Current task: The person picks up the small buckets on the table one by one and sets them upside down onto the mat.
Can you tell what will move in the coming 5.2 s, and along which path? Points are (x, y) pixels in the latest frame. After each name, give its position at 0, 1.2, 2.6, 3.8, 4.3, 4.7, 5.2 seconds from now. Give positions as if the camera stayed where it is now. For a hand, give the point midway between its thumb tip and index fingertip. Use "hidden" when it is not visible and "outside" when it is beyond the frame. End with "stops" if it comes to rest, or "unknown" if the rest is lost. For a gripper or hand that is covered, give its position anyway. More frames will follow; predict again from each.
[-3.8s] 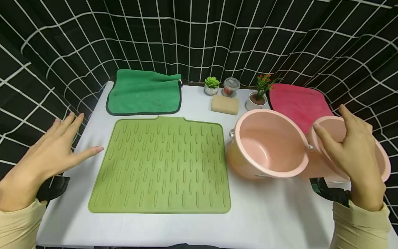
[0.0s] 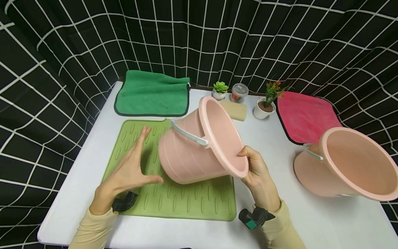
pink plastic bucket: (202, 144) (176, 148) (144, 139) (106, 152) (101, 161) (101, 162) (109, 158)
left hand: (159, 152) (153, 168) (123, 156) (80, 166) (81, 173) (83, 171) (101, 166)
right hand: (235, 148) (215, 147) (237, 147) (271, 151) (277, 151) stops

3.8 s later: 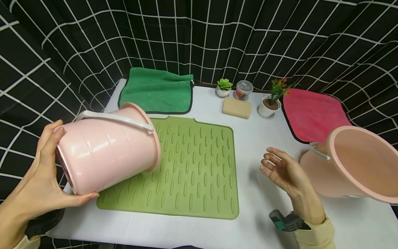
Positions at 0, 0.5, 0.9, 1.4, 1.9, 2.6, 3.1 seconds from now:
pink plastic bucket: (109, 149) (104, 159) (104, 159) (113, 156) (125, 154) (137, 151) (139, 150)
left hand: (82, 164) (83, 171) (86, 169) (103, 164) (121, 159) (144, 153) (150, 149)
right hand: (275, 151) (281, 150) (284, 151) (283, 151) (284, 153) stops

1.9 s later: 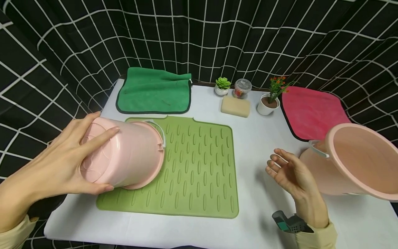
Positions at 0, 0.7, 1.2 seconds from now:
pink plastic bucket: (123, 155) (135, 151) (137, 151)
left hand: (119, 160) (142, 153) (149, 150)

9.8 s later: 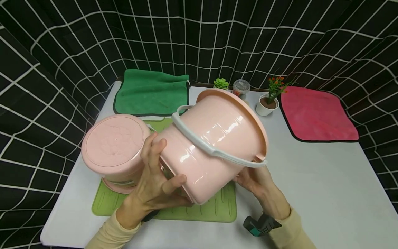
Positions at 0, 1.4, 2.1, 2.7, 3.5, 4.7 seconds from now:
pink plastic bucket: (213, 146) (197, 151) (198, 150) (200, 150) (202, 149) (200, 152)
left hand: (197, 188) (204, 166) (213, 157) (219, 152) (222, 149) (208, 126)

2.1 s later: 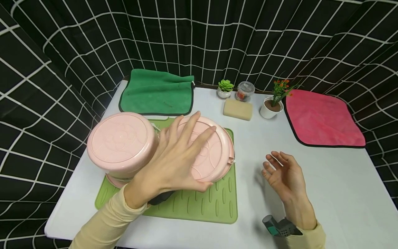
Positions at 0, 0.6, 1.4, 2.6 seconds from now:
left hand: (216, 157) (221, 152) (225, 149) (212, 126)
right hand: (282, 153) (281, 154) (278, 155) (242, 126)

